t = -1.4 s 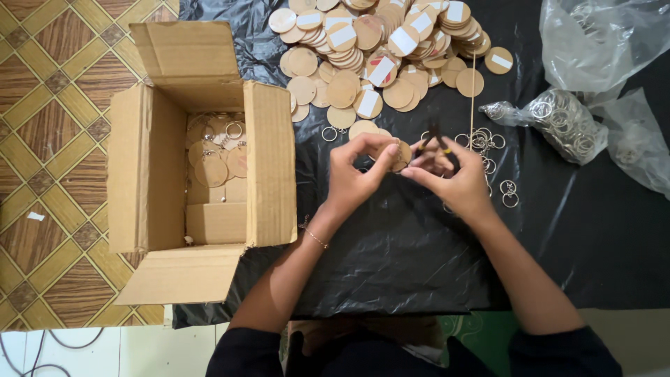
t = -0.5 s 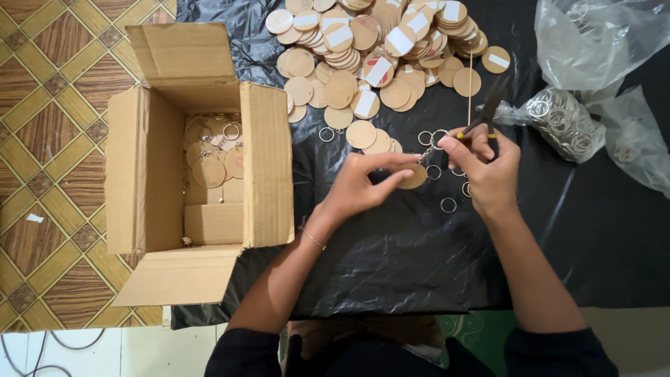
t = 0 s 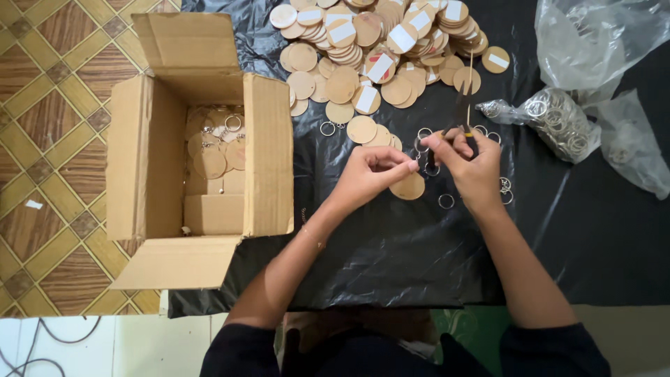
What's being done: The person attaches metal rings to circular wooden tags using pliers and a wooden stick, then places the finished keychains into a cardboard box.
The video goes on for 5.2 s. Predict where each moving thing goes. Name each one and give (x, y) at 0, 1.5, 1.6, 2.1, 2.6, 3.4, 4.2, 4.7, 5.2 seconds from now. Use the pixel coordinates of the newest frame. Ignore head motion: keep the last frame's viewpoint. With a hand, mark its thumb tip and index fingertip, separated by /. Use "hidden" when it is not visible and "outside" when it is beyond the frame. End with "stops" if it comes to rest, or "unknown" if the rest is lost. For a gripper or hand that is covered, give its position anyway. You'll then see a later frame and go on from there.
pliers with black and yellow handles: (465, 124) (468, 118) (470, 116) (484, 110) (493, 106) (508, 103) (493, 113) (463, 121) (453, 130)
round wooden tag with key ring: (407, 185) hidden hidden (202, 168) stops
metal key ring with short chain: hidden hidden hidden hidden hidden (459, 164) (440, 149) (425, 137) (426, 135)
left hand: (416, 169)/(418, 165) (201, 138)/(185, 134) (226, 129)/(209, 126) (410, 208)/(404, 200) (423, 145)/(419, 142) (443, 173)/(444, 164) (439, 154)/(435, 152) (419, 133)/(429, 137) (416, 132)/(428, 141)
right hand: (428, 139)/(466, 163) (457, 127)/(447, 151) (474, 123)/(447, 139) (468, 124)/(490, 145) (482, 119)/(499, 141) (496, 107)/(486, 124) (475, 115)/(468, 127) (444, 138)/(475, 152) (424, 153)/(463, 162)

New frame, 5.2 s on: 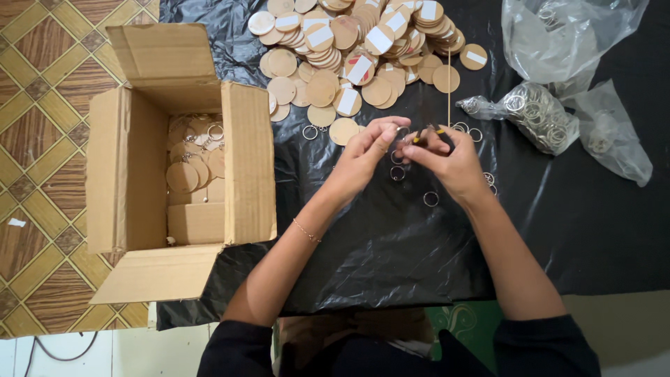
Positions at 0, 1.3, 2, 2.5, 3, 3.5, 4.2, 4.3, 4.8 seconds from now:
pliers with black and yellow handles: (429, 128) (434, 126) (433, 126) (430, 126) (435, 123) (415, 151) (427, 127) stops
metal key ring with short chain: (403, 134) (402, 137) (399, 137) (400, 141) (396, 141) (396, 146) (381, 136) (380, 141) (376, 178)
left hand: (392, 132)/(405, 140) (392, 134)/(405, 139) (389, 136)/(390, 136) (393, 140)/(393, 137) (397, 141)/(395, 128) (397, 144)/(395, 135) (377, 130)/(378, 124) (382, 137)/(381, 127) (373, 152)/(371, 143)
right hand: (402, 152)/(440, 159) (407, 147)/(442, 165) (404, 149)/(438, 166) (406, 148)/(437, 165) (406, 141)/(442, 158) (410, 141)/(425, 164) (409, 142)/(433, 160) stops

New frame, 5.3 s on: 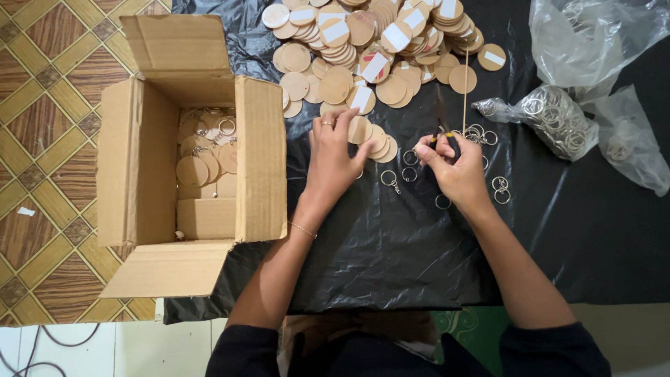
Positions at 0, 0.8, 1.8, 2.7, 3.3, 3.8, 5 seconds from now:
pliers with black and yellow handles: (442, 127) (447, 126) (426, 155) (422, 154) (433, 139) (443, 135) (437, 136)
round wooden tag: (358, 130) (389, 160) (385, 160) (387, 159) (390, 162) (393, 160) (385, 158)
left hand: (379, 148)/(358, 110) (393, 148)/(390, 136) (389, 148)/(387, 134) (394, 156)/(397, 141) (396, 155)/(399, 141) (402, 156)/(403, 141) (401, 159)/(394, 138)
right hand: (420, 143)/(447, 161) (418, 145)/(452, 160) (408, 152)/(427, 170) (404, 162)/(409, 159) (408, 164)/(452, 174) (410, 157)/(452, 170) (407, 151)/(447, 170)

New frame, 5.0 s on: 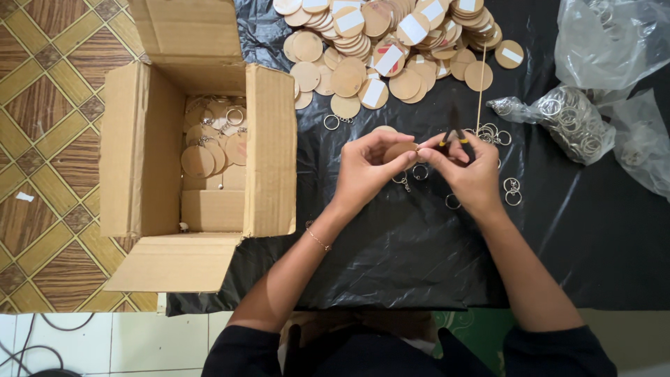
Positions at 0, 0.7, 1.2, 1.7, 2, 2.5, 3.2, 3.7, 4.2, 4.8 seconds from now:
pliers with black and yellow handles: (454, 133) (444, 141) (452, 133) (456, 132) (453, 134) (456, 146) (448, 174) (455, 156) (431, 156) (455, 141)
left hand: (415, 155)/(410, 133) (414, 156)/(420, 151) (411, 155)/(417, 144) (409, 151)/(414, 144) (412, 154)/(413, 137) (415, 156)/(419, 140) (416, 162)/(419, 147) (419, 161)/(415, 148) (413, 165)/(420, 155) (419, 162)/(418, 156)
right hand: (422, 147)/(462, 169) (421, 156)/(446, 169) (420, 149)/(455, 165) (418, 149)/(460, 166) (422, 148)/(442, 157) (421, 154)/(433, 154) (419, 159)/(449, 183) (424, 150)/(451, 172) (423, 160)/(451, 174) (426, 153)/(446, 170)

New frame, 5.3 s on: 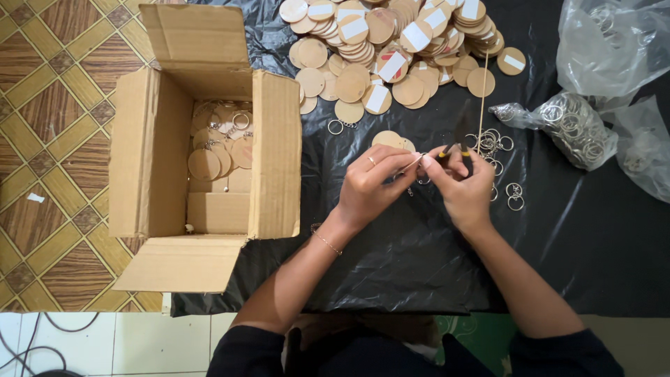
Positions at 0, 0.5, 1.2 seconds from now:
pliers with black and yellow handles: (454, 148) (468, 160) (414, 164)
round wooden tag: (405, 168) (367, 136) (360, 132)
left hand: (419, 162)/(419, 163) (383, 136)/(379, 133) (373, 130)/(366, 127)
right hand: (427, 157)/(455, 184) (447, 144)/(452, 176) (408, 183)/(431, 190)

